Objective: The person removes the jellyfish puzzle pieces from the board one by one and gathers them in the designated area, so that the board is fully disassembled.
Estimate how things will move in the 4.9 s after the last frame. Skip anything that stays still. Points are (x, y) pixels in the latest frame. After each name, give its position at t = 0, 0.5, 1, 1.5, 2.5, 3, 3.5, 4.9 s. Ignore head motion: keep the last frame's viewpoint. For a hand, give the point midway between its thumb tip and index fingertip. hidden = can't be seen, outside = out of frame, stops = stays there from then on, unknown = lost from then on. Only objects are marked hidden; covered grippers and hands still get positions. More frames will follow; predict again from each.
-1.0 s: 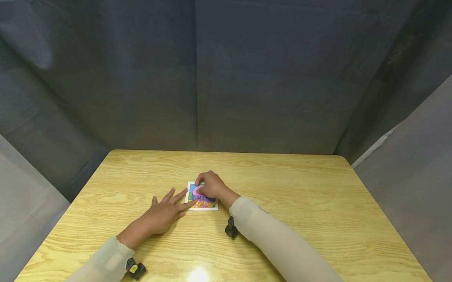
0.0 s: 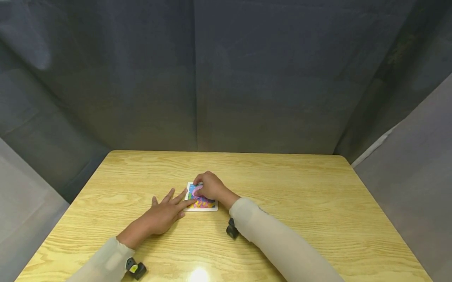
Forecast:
light blue corner puzzle piece with pink patch: (193, 188) (193, 188) (193, 188) (193, 188) (193, 188) (193, 187) (194, 186) (209, 181)
right hand: (201, 189) (201, 188) (202, 187) (202, 187) (203, 186) (203, 184) (203, 183) (217, 177)

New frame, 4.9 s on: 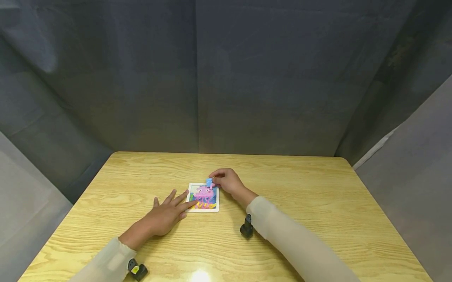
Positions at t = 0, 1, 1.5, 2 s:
light blue corner puzzle piece with pink patch: (210, 183) (225, 185) stops
right hand: (218, 178) (233, 180) stops

